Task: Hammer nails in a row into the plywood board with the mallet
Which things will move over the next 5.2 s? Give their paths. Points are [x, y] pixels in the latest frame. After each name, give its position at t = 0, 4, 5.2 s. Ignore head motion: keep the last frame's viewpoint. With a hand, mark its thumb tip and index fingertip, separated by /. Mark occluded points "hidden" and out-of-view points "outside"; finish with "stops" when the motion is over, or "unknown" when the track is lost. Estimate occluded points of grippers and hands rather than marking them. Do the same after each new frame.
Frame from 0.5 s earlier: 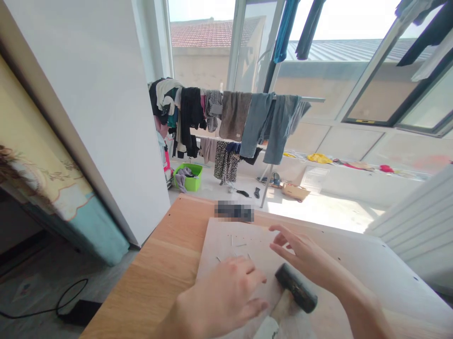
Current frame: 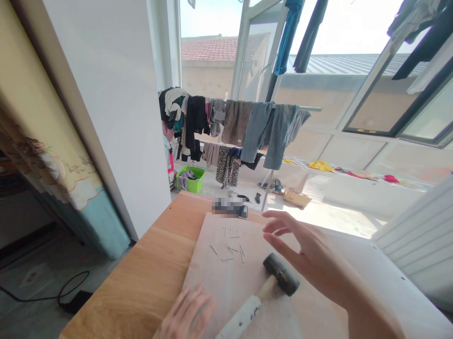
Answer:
rubber mallet with white grip: [265, 290] [274, 303] [196, 242]
left hand: [200, 323]/[215, 306] [234, 332]/[234, 310] [192, 263]/[184, 278]

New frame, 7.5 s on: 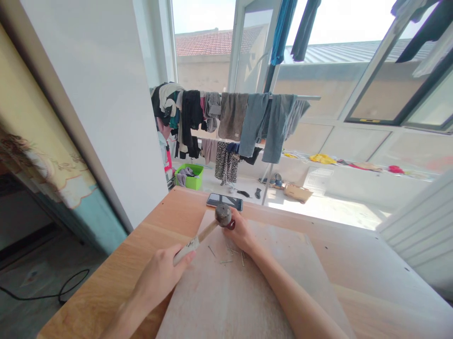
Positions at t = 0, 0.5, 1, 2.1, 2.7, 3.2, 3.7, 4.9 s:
rubber mallet with white grip: [203, 235] [202, 236] [192, 226] [195, 228] [195, 228] [214, 237] [214, 235] [200, 227]
small steel nail: hidden hidden [236, 236] [229, 224] [231, 226] hidden hidden [231, 228]
small steel nail: [230, 252] [230, 252] [230, 252] [230, 252] [230, 252] hidden hidden [238, 228]
left hand: [191, 252]/[183, 266] [193, 251]/[185, 265] [186, 244]/[177, 263] [188, 245]/[180, 263] [188, 247]/[179, 265] [203, 253]/[194, 267] [200, 252]/[193, 265] [194, 245]/[190, 259]
right hand: [227, 230]/[222, 211] [231, 227]/[228, 207] [242, 241]/[236, 233] [236, 228]/[227, 225] [233, 229]/[229, 223] [234, 229]/[233, 222] [233, 230]/[231, 223] [244, 241]/[237, 230]

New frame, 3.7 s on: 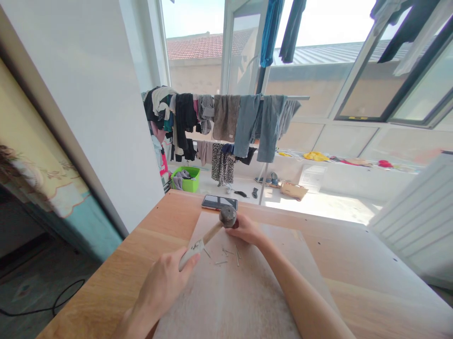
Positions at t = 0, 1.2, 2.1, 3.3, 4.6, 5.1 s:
rubber mallet with white grip: [209, 236] [194, 230] [194, 230] [215, 237] [209, 233] [214, 237]
left hand: [195, 254]/[188, 267] [188, 247]/[185, 262] [187, 248]/[184, 262] [206, 257]/[201, 269] [200, 251]/[195, 266] [203, 255]/[198, 270]
right hand: [228, 231]/[227, 224] [238, 241]/[231, 231] [241, 230]/[231, 224] [235, 233]/[233, 225] [236, 233]/[233, 211] [236, 232]/[234, 212]

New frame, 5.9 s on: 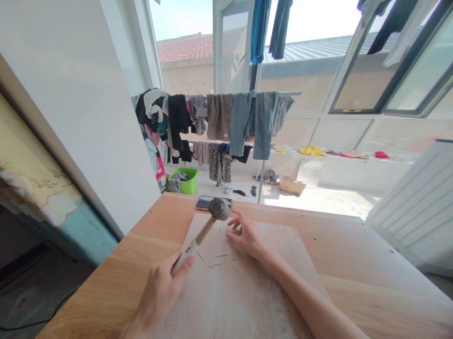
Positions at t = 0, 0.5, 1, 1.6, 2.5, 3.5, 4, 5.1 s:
rubber mallet with white grip: [202, 234] [194, 231] [194, 233] [199, 235] [203, 235] [220, 240] [186, 230] [187, 229]
small steel nail: hidden [232, 250] [241, 232] [233, 232] stops
left hand: [193, 257]/[189, 269] [187, 254]/[184, 270] [188, 255]/[185, 269] [190, 257]/[186, 270] [193, 258]/[190, 269] [207, 257]/[196, 274] [180, 251]/[173, 267] [181, 249]/[178, 261]
right hand: [230, 233]/[229, 214] [242, 254]/[238, 253] [246, 237]/[239, 234] [237, 233]/[231, 228] [237, 232]/[233, 221] [238, 233]/[236, 225] [238, 231]/[236, 217] [223, 259]/[223, 267]

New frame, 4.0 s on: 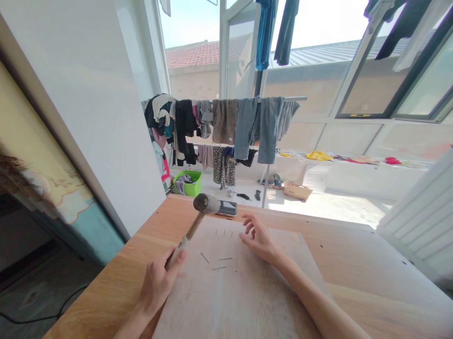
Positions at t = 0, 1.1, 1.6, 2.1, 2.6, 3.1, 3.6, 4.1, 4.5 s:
rubber mallet with white grip: [191, 232] [192, 230] [193, 231] [193, 231] [192, 231] [193, 231] [193, 231] [218, 235] [232, 242]
small steel nail: [226, 259] hidden hidden [223, 262] [226, 265] [245, 237] [245, 237] [247, 238] [250, 238]
left hand: [186, 251]/[179, 267] [187, 250]/[183, 262] [187, 250]/[183, 264] [188, 250]/[184, 263] [186, 252]/[183, 265] [186, 251]/[184, 262] [185, 251]/[183, 263] [206, 255]/[196, 272] [218, 259]/[211, 273]
right hand: [242, 234]/[241, 220] [228, 262]/[228, 270] [230, 259]/[226, 265] [232, 261]/[227, 265] [235, 270]/[226, 271] [251, 234]/[250, 235] [253, 240]/[249, 239] [251, 240]/[246, 228] [252, 239]/[248, 230]

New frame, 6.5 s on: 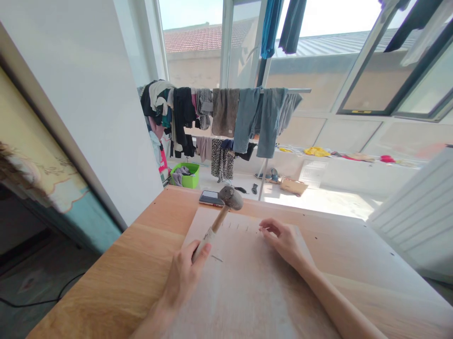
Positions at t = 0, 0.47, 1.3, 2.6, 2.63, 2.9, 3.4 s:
rubber mallet with white grip: [217, 224] [219, 225] [221, 228] [241, 239] [240, 239] [231, 230] [208, 221]
left hand: [208, 244]/[200, 264] [211, 246]/[202, 265] [213, 249]/[203, 267] [227, 255]/[220, 268] [227, 256]/[220, 268] [221, 250]/[210, 268] [203, 242]/[199, 262]
right hand: [263, 229]/[260, 231] [260, 230]/[257, 231] [260, 232]/[256, 228] [261, 232]/[259, 226] [261, 232]/[259, 226] [260, 233]/[257, 220] [240, 253]/[230, 247]

